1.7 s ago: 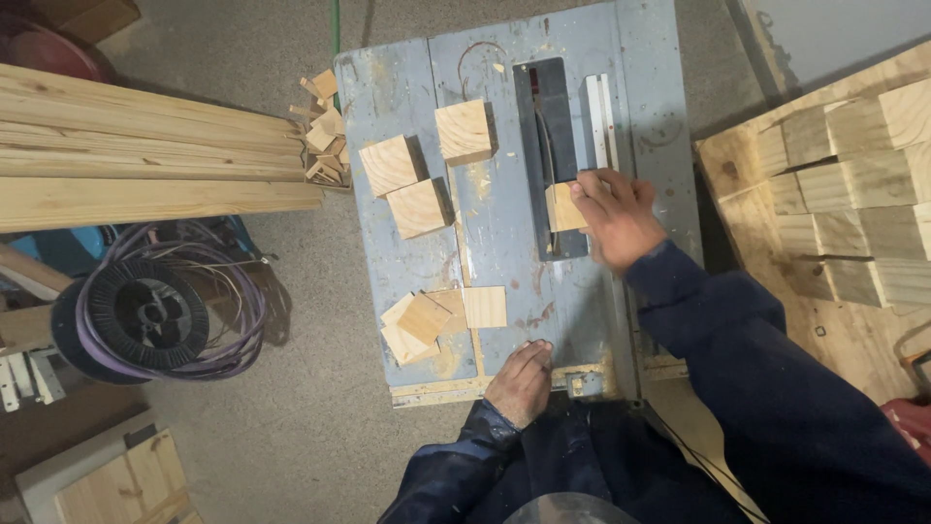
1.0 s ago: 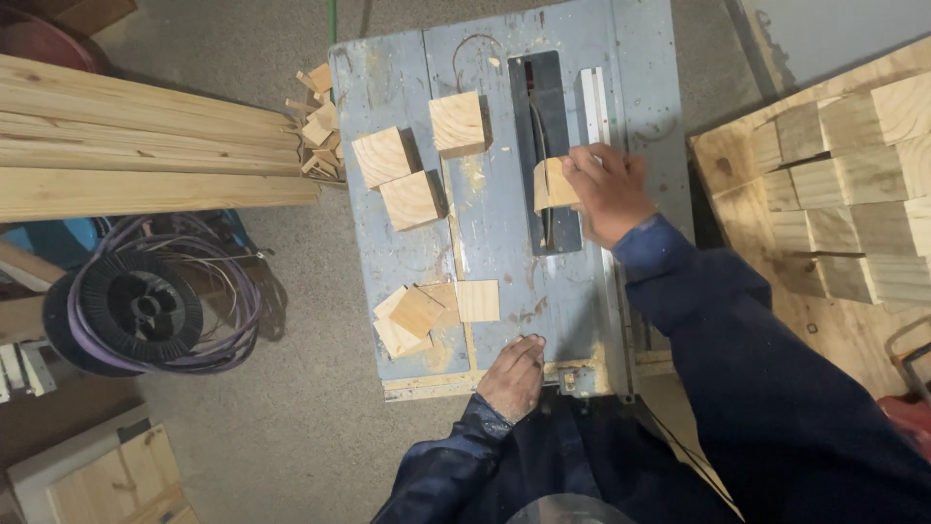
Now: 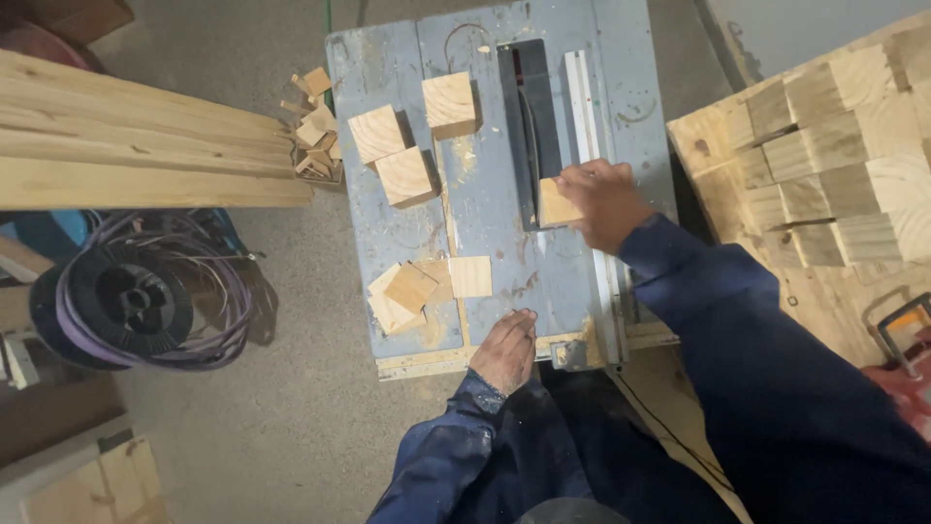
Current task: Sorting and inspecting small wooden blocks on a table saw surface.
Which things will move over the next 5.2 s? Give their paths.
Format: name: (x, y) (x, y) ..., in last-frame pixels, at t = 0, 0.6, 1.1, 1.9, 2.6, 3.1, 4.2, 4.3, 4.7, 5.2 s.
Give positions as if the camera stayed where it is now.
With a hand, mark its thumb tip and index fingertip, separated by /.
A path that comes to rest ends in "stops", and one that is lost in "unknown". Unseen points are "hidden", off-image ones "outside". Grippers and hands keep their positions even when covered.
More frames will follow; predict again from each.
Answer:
wooden block: (560, 201) (566, 297) (574, 302) (560, 246) (558, 235) (556, 220) (552, 192) (552, 188) (550, 170) (556, 156)
left hand: (537, 338)/(536, 327) (548, 331)/(537, 307) (555, 323)/(556, 313) (521, 346)/(526, 328) stops
right hand: (574, 227)/(563, 193) (576, 324)/(595, 258) (571, 327)/(574, 279) (569, 271)/(570, 235) (571, 252)/(566, 219) (567, 236)/(566, 206) (561, 207)/(559, 179) (561, 203)/(559, 176) (560, 190)/(557, 157) (564, 183)/(553, 142)

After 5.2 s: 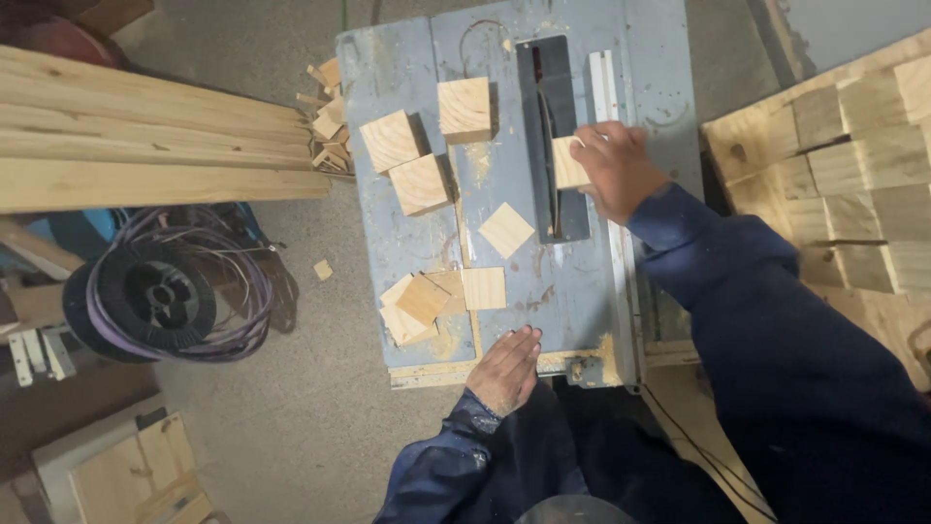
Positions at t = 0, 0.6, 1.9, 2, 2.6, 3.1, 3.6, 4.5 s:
wooden block: (573, 162) (584, 283) (536, 293) (538, 279) (531, 253) (531, 249) (529, 240) (526, 200)
left hand: (536, 363)/(540, 346) (536, 363)/(539, 346) (538, 312)/(534, 268) (536, 294)/(531, 254) (525, 271)/(517, 231) (529, 269)/(518, 226) (523, 258)/(516, 216) (519, 219)/(519, 174)
right hand: (581, 189)/(571, 147) (595, 299)/(588, 271) (529, 320)/(532, 310) (528, 315)/(534, 299) (521, 312)/(532, 282) (511, 309)/(531, 276) (506, 299)/(530, 265) (486, 271)/(521, 234)

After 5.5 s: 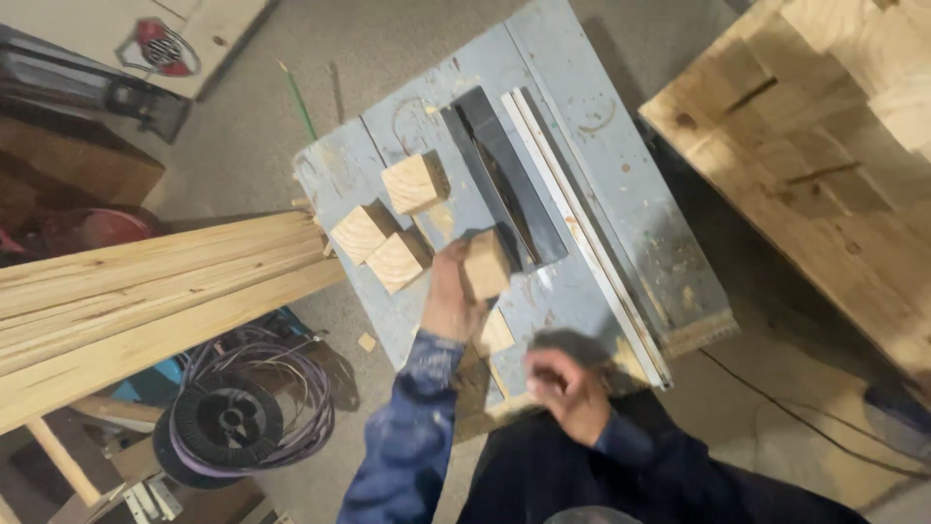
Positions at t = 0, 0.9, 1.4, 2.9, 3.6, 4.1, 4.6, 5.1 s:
wooden block: (486, 263) (525, 289) (521, 286) (510, 265) (496, 240) (480, 208) (480, 299) (594, 433)
left hand: (496, 287)/(471, 248) (527, 310)/(512, 269) (522, 307)/(503, 269) (511, 285)/(494, 243) (503, 258)/(478, 219) (487, 229)/(462, 187) (492, 329)/(461, 282) (589, 455)/(574, 382)
right hand: (530, 388)/(528, 365) (523, 335)/(533, 308) (521, 337)/(531, 308) (495, 322)/(519, 282) (464, 309)/(504, 262) (452, 276)/(488, 233) (542, 403)/(532, 391) (585, 480)/(607, 372)

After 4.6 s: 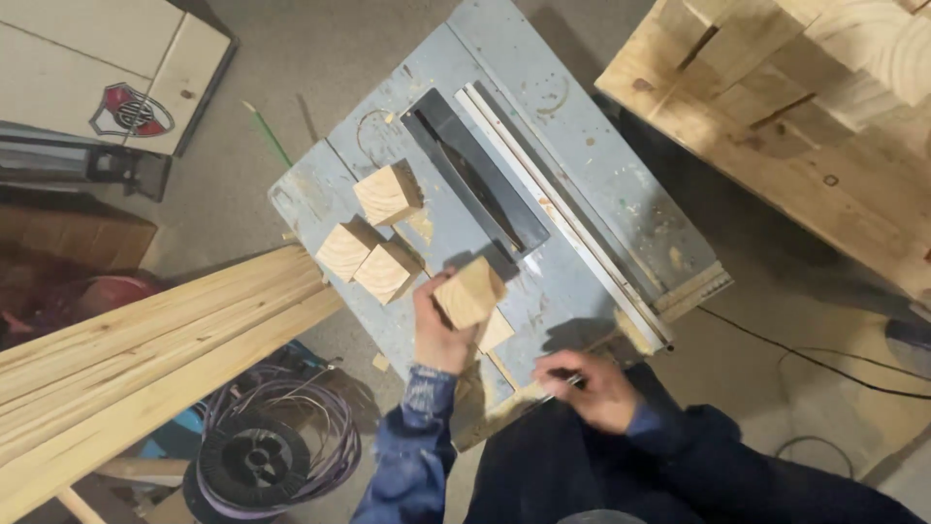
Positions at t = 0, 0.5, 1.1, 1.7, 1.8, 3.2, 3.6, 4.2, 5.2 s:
wooden block: (468, 293) (593, 403) outside hidden hidden hidden hidden hidden hidden
wooden block: (387, 271) (387, 271) (387, 271) (387, 271) (387, 271) (558, 264) (546, 261) (545, 254) (547, 251)
left hand: (484, 319)/(447, 279) (592, 426)/(567, 356) (646, 370)/(617, 303) (443, 312)/(396, 315) (432, 301)/(380, 312) (559, 292)/(551, 286) (532, 341)/(521, 324) (534, 347)/(522, 329) (534, 356)/(524, 336)
right hand: (543, 384)/(534, 375) (589, 450)/(597, 340) outside (833, 14)/outside (833, 14)/outside (576, 278)/(546, 252) (569, 271)/(540, 240) (560, 266)/(540, 238) (681, 236)/(725, 266)

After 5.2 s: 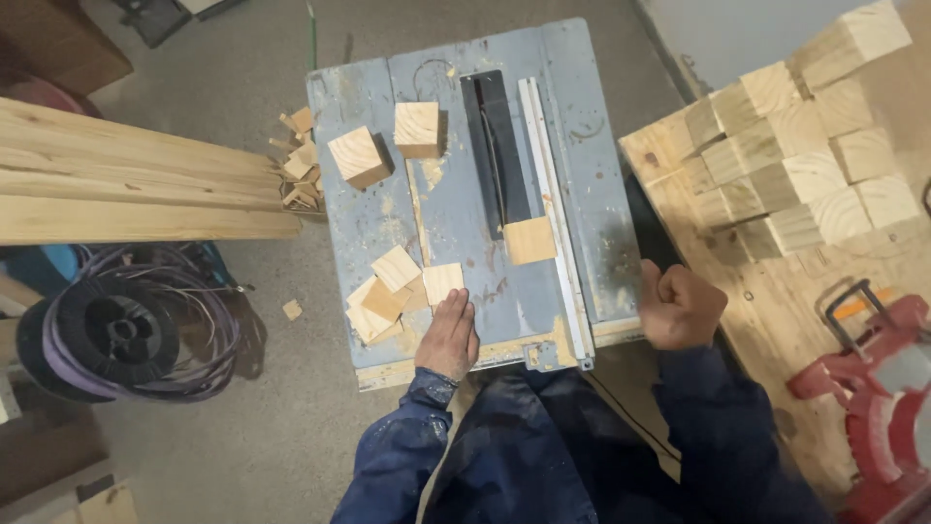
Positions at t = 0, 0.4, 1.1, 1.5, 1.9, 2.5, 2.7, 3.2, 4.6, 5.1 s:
wooden block: (528, 240) (528, 240) (529, 239) (526, 237) (525, 230) (520, 217) (518, 212) (516, 199) (520, 183) (526, 213)
right hand: (641, 266)/(663, 302) (560, 286)/(576, 267) (531, 258)/(524, 224) (530, 257)/(523, 225) (531, 247)/(523, 219) (527, 235)/(520, 206) (526, 230)/(520, 202) (523, 219)/(516, 188) (522, 213)/(517, 177) (530, 235)/(526, 207)

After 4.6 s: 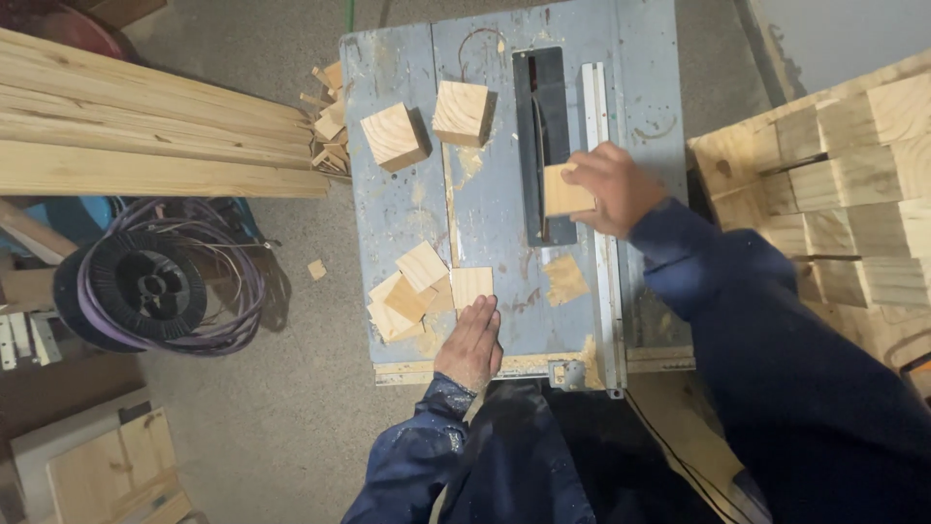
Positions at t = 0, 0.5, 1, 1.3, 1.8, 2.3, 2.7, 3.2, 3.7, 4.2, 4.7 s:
wooden block: (567, 189) (570, 227) (608, 283) (560, 290) (568, 268) (564, 263) (564, 253) (563, 238) (561, 224) (558, 212) (557, 197)
thin tan wood slice: (564, 279) (564, 279) (559, 285) (514, 315) (440, 303) hidden hidden hidden hidden hidden hidden
left hand: (496, 335)/(499, 311) (495, 337)/(499, 312) (577, 335)/(567, 304) (521, 350)/(514, 327) (451, 330)/(429, 295) (485, 317)/(467, 292) (482, 317)/(467, 290) (481, 315)/(466, 289) stops
right hand: (565, 224)/(565, 180) (571, 251)/(571, 219) (615, 314)/(631, 260) (570, 314)/(575, 268) (572, 291)/(568, 262) (570, 280)/(568, 257) (569, 272)/(567, 247) (568, 254)/(565, 230) (568, 241)/(565, 217) (565, 230)/(562, 203) (563, 217)/(561, 188)

